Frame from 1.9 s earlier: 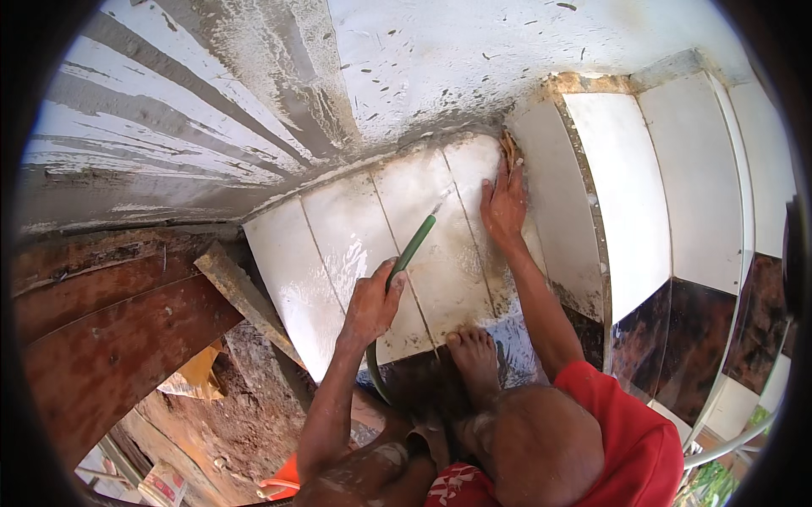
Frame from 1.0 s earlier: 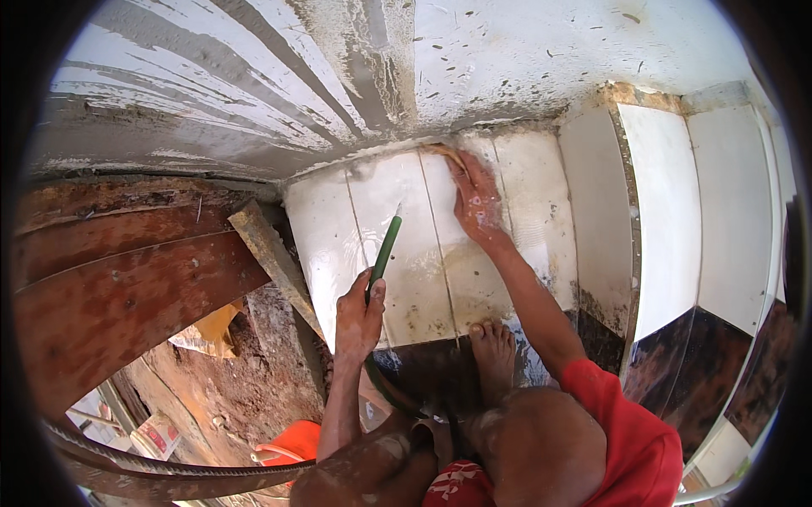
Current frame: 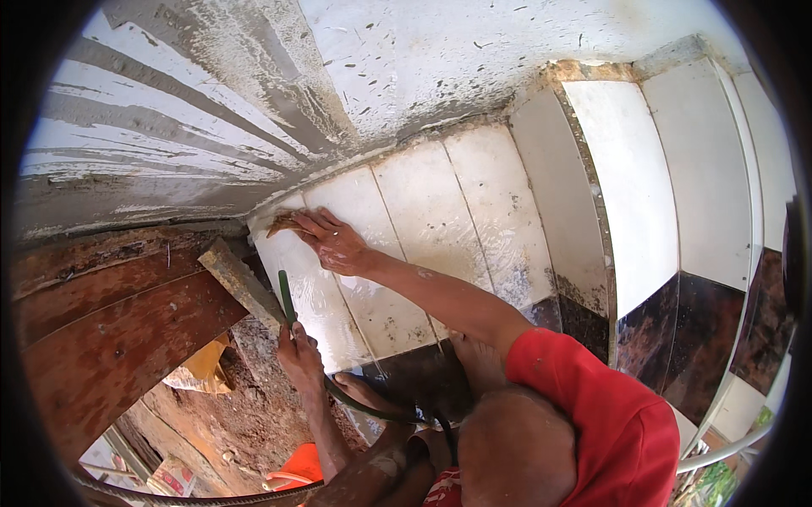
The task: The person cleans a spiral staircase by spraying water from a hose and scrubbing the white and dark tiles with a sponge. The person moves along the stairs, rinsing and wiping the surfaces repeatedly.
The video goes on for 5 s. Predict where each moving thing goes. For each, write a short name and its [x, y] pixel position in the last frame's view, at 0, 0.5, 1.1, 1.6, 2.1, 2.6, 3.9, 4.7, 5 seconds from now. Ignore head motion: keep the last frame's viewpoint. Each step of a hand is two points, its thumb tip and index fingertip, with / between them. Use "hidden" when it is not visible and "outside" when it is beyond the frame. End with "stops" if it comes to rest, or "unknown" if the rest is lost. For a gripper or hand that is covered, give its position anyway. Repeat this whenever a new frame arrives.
green garden hose: [288, 307] [412, 283] [393, 281] [398, 280] [397, 277] [361, 286] [297, 336] stops
brown sponge rag: [283, 224] [550, 265] [524, 201] [521, 180] [501, 232] [424, 209] [332, 276] [331, 313] [363, 381]
left hand: [299, 323]/[301, 320] [408, 304]/[400, 296] [390, 303]/[383, 296] [394, 302]/[388, 295] [394, 299]/[386, 293] [360, 304]/[354, 301] [305, 354]/[303, 352] [305, 358]/[305, 358] [306, 358]/[308, 358]
right hand: [316, 243]/[297, 227] [539, 297]/[544, 263] [502, 241]/[528, 218] [498, 227]/[522, 200] [494, 276]/[506, 244] [441, 260]/[433, 233] [370, 307]/[349, 294] [372, 319]/[351, 308] [407, 384]/[381, 381]

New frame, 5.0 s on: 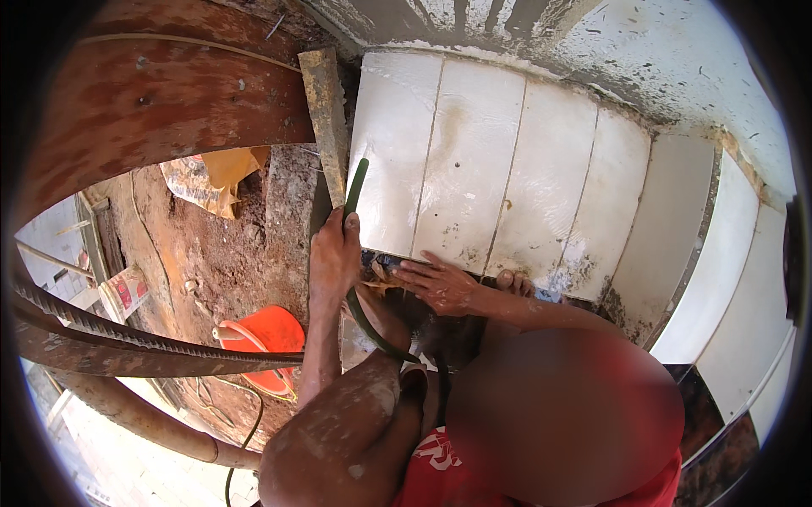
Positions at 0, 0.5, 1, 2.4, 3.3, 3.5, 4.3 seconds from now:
green garden hose: [353, 196] [401, 195] [396, 194] [377, 178] [527, 183] [529, 197] [432, 278]
brown sponge rag: [379, 273] [434, 271] [461, 224] [353, 160] [569, 315] [543, 358] [514, 439]
left hand: [350, 216]/[347, 219] [393, 210]/[385, 207] [391, 211]/[383, 210] [374, 200]/[373, 196] [515, 194]/[513, 190] [521, 208]/[513, 206] [556, 211]/[529, 218]
right hand: [420, 299]/[398, 282] [467, 287]/[448, 270] [504, 260]/[478, 240] [382, 204]/[366, 183] [539, 350]/[564, 329] [520, 386]/[541, 362] [493, 467]/[500, 449]

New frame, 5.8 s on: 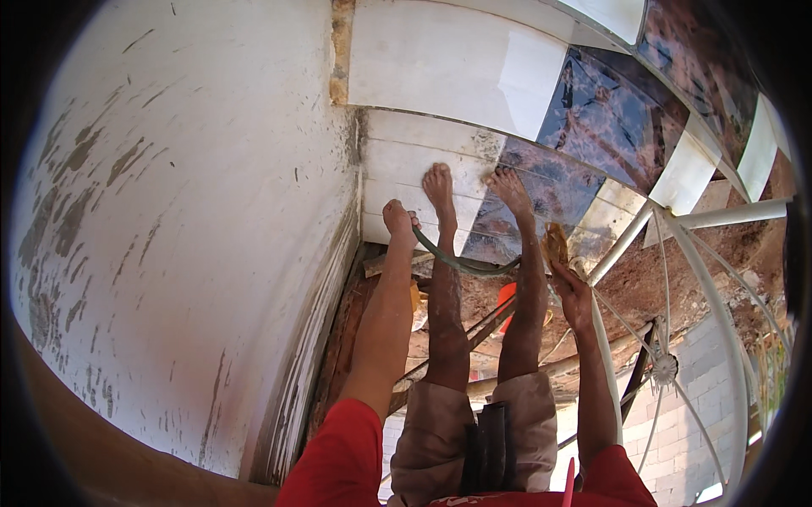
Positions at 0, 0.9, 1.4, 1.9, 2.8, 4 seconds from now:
green garden hose: [447, 259] [434, 270] [458, 280] [463, 296] [484, 319] [485, 357]
brown sponge rag: [554, 247] [567, 284] [590, 318] [450, 326] [433, 131] [537, 176]
left hand: [396, 202]/[402, 204] [402, 195]/[406, 203] [444, 191]/[445, 198] [447, 192]/[450, 200] [454, 185]/[450, 189] [470, 224]/[462, 231]
right hand: [558, 279]/[555, 263] [552, 341]/[558, 308] [572, 364]/[573, 342] [463, 351]/[456, 339] [444, 165]/[446, 143] [506, 190]/[518, 173]

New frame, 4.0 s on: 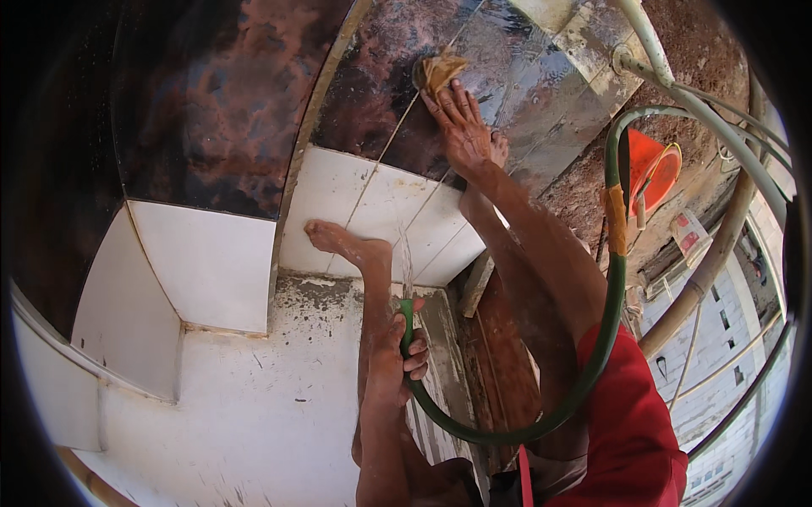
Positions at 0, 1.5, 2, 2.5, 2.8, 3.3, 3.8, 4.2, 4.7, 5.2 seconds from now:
green garden hose: [533, 432] [465, 292] [436, 243] [467, 260] [482, 254] [471, 233] [469, 233] [458, 231] [459, 222] [458, 211]
brown sponge rag: [438, 74] [312, 107] [341, 38] [369, 93] [388, 25] [316, 133] outside outside outside outside
left hand: [399, 314]/[418, 304] [294, 291]/[315, 288] [311, 262]/[322, 253] [329, 220]/[343, 197] [332, 213]/[347, 190] [319, 220]/[330, 197] [321, 217]/[330, 191] [317, 219]/[325, 194] [326, 195]/[335, 171] [330, 196]/[334, 181]
right hand: [444, 133]/[421, 108] [430, 160]/[425, 151] [375, 72]/[370, 61] [410, 116]/[382, 95] [405, 77]/[396, 49] [353, 139]/[322, 139] [391, 29]/[375, 7] outside outside outside

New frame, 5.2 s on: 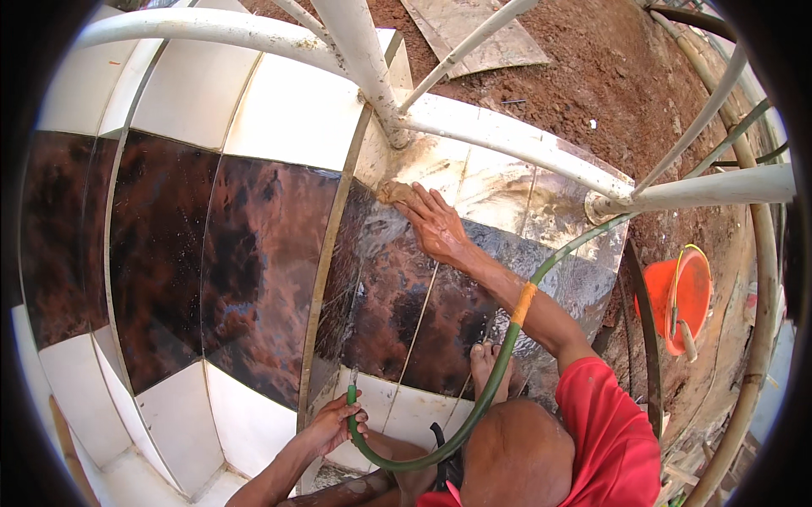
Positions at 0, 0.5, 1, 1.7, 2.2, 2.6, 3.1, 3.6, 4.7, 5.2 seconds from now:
green garden hose: [472, 420] [480, 408] [470, 395] [472, 382] [461, 387] [457, 393] [464, 390] [484, 380] [467, 382] [464, 381]
brown sponge rag: [396, 194] [389, 170] [398, 145] [397, 149] [441, 72] [415, 47] [396, 59] [416, 102] [534, 161] [386, 118]
left hand: [355, 405]/[362, 394] [368, 389]/[370, 378] [360, 396]/[360, 383] [364, 376]/[362, 359] [363, 382]/[360, 364] [368, 371]/[367, 355] [371, 366]/[370, 351] [375, 364]/[372, 348] [381, 264]/[387, 245] [391, 258]/[397, 240]
right hand: [429, 210]/[409, 190] [395, 211]/[389, 174] [373, 167]/[383, 145] [391, 163]/[395, 149] [414, 111]/[419, 89] [405, 87]/[411, 66] [390, 93]/[393, 67] [405, 123]/[401, 107] [579, 208]/[552, 171] [410, 125]/[393, 107]

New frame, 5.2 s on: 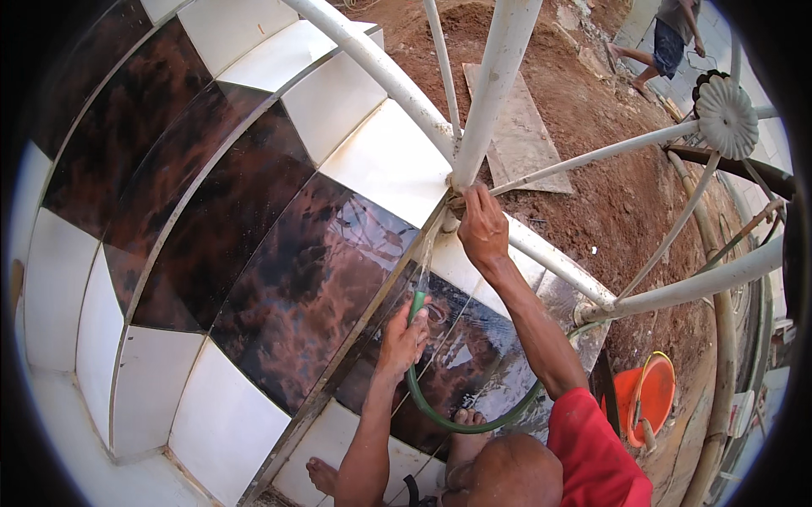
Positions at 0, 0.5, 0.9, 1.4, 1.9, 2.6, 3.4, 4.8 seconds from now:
green garden hose: [457, 427] [459, 436] [456, 434] [439, 436] [443, 439] [438, 463] stops
brown sponge rag: [455, 203] [437, 176] [513, 170] [484, 143] [480, 149] [388, 285] [363, 350] [368, 347]
left hand: [426, 310]/[430, 299] [423, 320]/[427, 309] [429, 326]/[434, 317] [415, 339]/[421, 331] [416, 344]/[420, 339] [372, 399]/[379, 392] [348, 410]/[364, 409] [350, 415]/[366, 414]
right hand: [470, 214]/[464, 197] [461, 195]/[456, 178] [531, 184]/[530, 177] [473, 145]/[478, 140] [481, 128]/[480, 120] [395, 274]/[405, 270] [374, 321]/[379, 315] [374, 331]/[375, 325]

